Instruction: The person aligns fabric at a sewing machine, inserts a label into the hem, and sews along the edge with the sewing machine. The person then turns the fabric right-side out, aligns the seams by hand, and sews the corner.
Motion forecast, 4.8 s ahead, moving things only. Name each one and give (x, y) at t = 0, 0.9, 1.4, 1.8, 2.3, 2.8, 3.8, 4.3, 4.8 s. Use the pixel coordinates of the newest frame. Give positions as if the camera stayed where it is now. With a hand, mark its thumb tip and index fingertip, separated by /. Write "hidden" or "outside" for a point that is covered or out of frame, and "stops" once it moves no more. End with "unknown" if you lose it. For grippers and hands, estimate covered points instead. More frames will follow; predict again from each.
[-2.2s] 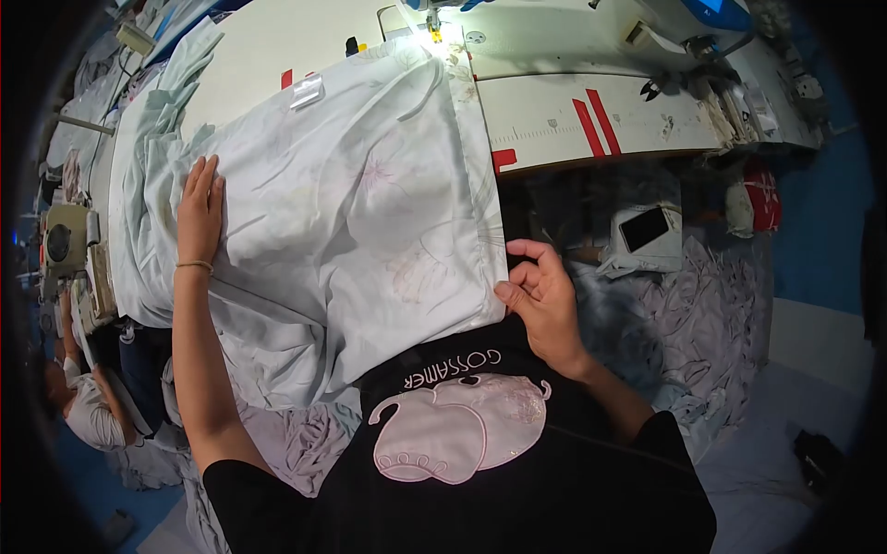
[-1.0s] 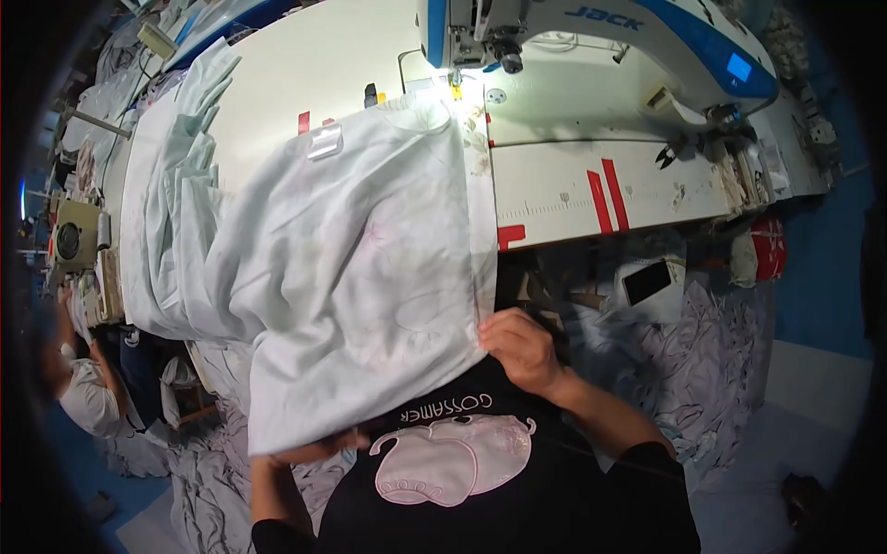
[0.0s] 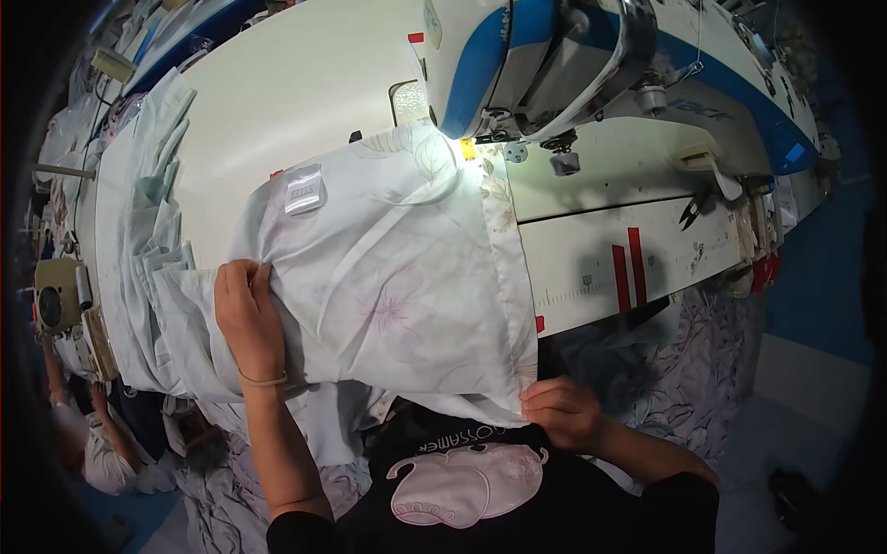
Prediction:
pale blue floral pillowcase with label: (388, 284) (380, 251) (384, 245) (384, 237) (378, 222) (362, 256) (362, 333) (364, 255) (365, 235)
right hand: (532, 412)/(530, 416) (537, 368)/(531, 371) (547, 343)/(538, 343) (539, 329)/(527, 323) (520, 305)/(509, 304) (498, 384)/(489, 370) (508, 457)/(506, 451) (511, 435)/(519, 427) (509, 416)/(524, 412)

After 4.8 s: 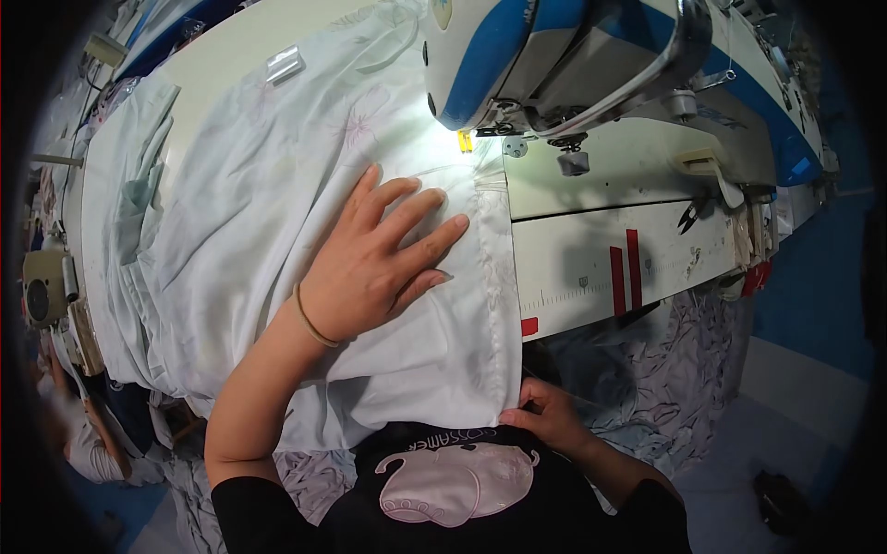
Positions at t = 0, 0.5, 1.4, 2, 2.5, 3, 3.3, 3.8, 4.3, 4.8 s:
pale blue floral pillowcase with label: (353, 229) (343, 217) (350, 214) (354, 220) (351, 222) (327, 225) (322, 237) (304, 189) (303, 173) (298, 180)
left hand: (435, 281)/(462, 225) (432, 238)/(461, 189) (427, 202)/(464, 166) unknown
right hand: (498, 417)/(514, 413) (512, 389)/(527, 387) (511, 368)/(527, 361) (514, 357)/(538, 352) (514, 355)/(540, 351) (555, 353)/(563, 345) (546, 108)/(552, 97) (542, 154)/(549, 141) (519, 182)/(485, 165) (518, 187)/(489, 174)

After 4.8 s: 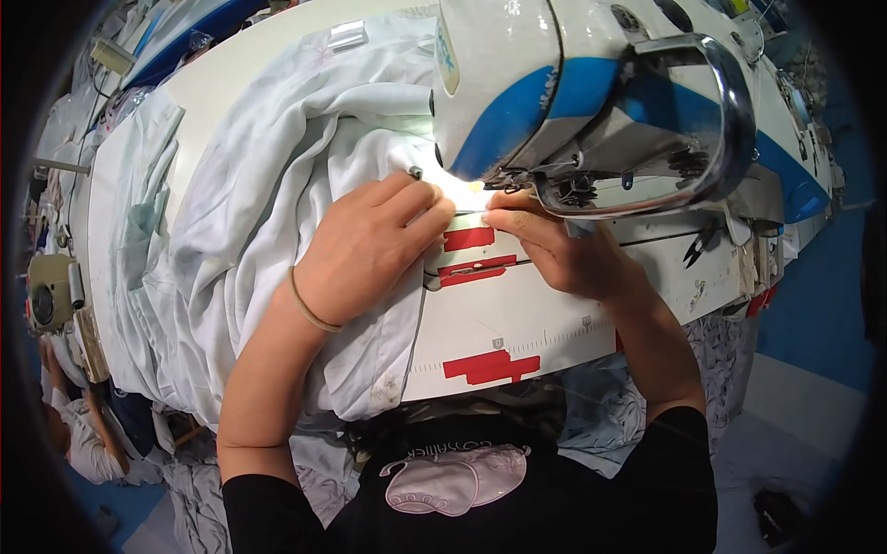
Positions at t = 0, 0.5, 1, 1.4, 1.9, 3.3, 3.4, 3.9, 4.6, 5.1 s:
pale blue floral pillowcase with label: (305, 215) (306, 215) (304, 207) (304, 211) (297, 214) (294, 220) (293, 219) (277, 221) (156, 402) (211, 353)
left hand: (427, 250)/(443, 218) (441, 258)/(460, 217) (440, 244)/(463, 194) (440, 233)/(457, 186) (439, 236)/(456, 190) (442, 239)/(457, 184) (442, 239)/(456, 184) (419, 229)/(426, 176) (53, 374)/(60, 366) (110, 303)/(119, 304)
right hand: (525, 229)/(496, 217) (530, 228)/(500, 222) (532, 225)/(504, 217) (524, 220)/(504, 206) (545, 198)/(551, 169) (549, 193)/(558, 173) (549, 191)/(557, 169) (542, 231)/(546, 208) (294, 306)/(287, 294) (343, 299)/(344, 283)

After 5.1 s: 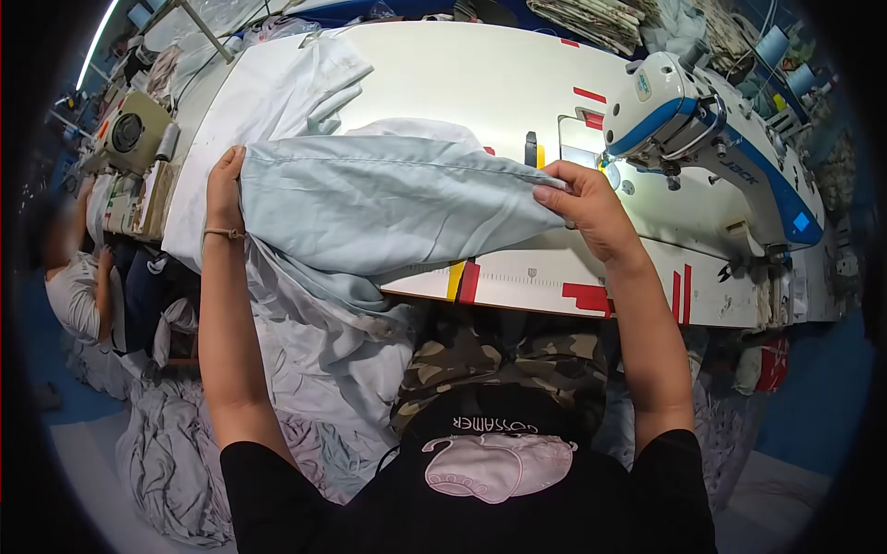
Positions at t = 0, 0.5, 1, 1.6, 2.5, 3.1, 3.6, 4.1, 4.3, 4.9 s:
pale blue floral pillowcase with label: (374, 208) (352, 227) (420, 250) (381, 369) hidden hidden hidden hidden hidden hidden
stack of pale blue fabric pieces: (270, 104) (270, 104) (255, 215) (348, 479) hidden hidden hidden hidden hidden hidden
bunch of white and light blue floral fabric: hidden hidden hidden hidden (330, 364) (342, 343) (328, 342) (353, 398) (418, 428) (489, 417)
left hand: (243, 147)/(254, 153) (190, 199)/(202, 186) (293, 292)/(296, 296) (359, 493)/(356, 487) (392, 337)/(393, 333) (339, 330)/(336, 321) (355, 382)/(364, 385) (369, 482)/(358, 474) (387, 489)/(383, 491) (400, 337)/(387, 311)
right hand: (533, 194)/(531, 189) (511, 206)/(507, 175) (356, 379)/(346, 340) (405, 434)/(393, 425) (397, 387)/(389, 387) (394, 363)/(385, 366) (404, 313)/(390, 280) (439, 349)/(430, 337) (535, 429)/(522, 411) (549, 395)/(546, 358)

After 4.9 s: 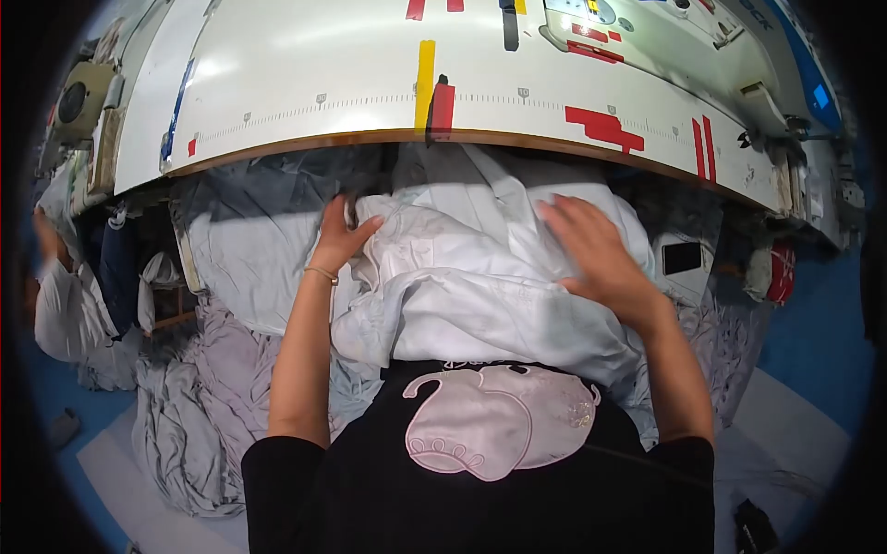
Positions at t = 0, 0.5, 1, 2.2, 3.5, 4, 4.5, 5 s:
bunch of white and light blue floral fabric: (485, 284) (488, 237) (465, 262) (570, 240) (590, 231) (630, 231) (680, 244) (733, 239)
left hand: (374, 220)/(357, 194) (269, 242)/(273, 220) (344, 264)/(349, 247) (395, 217)/(416, 196) (486, 250)/(488, 240) (546, 255)/(551, 221) (552, 198)/(566, 184) (600, 135)/(583, 139)
right hand: (562, 262)/(552, 207) (690, 221)/(675, 191) (637, 232)/(633, 192) (649, 219)/(646, 200) (629, 235)/(625, 245) (679, 236)/(681, 231) (672, 242)/(675, 197) (745, 243)/(748, 214)

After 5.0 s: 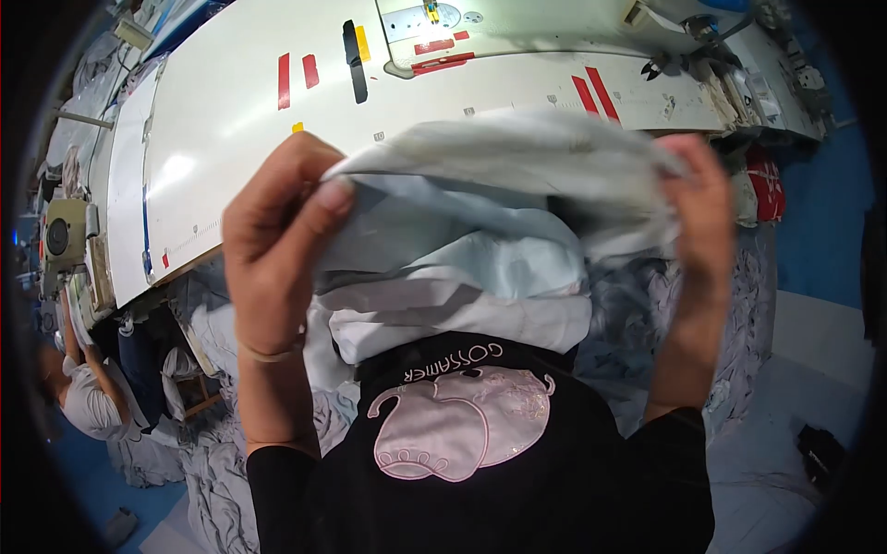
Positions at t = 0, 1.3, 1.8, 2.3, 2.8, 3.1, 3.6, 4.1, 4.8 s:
bunch of white and light blue floral fabric: (478, 222) (452, 272) (478, 270) (480, 297) (458, 296) (456, 278) (436, 269) (470, 248) (500, 229)
left hand: (351, 186)/(348, 192) (368, 292)/(376, 279) (405, 379)/(380, 359) (388, 423)/(370, 405) (382, 414)/(361, 395) (337, 337)/(313, 328) (259, 284)/(249, 278) (428, 227)/(428, 195) (512, 203)/(510, 186)
right hand: (660, 183)/(652, 151) (512, 336)/(519, 293) (594, 290)/(577, 269) (626, 284)/(610, 277) (527, 242)/(525, 228) (580, 223)/(582, 207) (544, 252)/(554, 237) (534, 207)/(536, 191) (554, 202)/(551, 173)

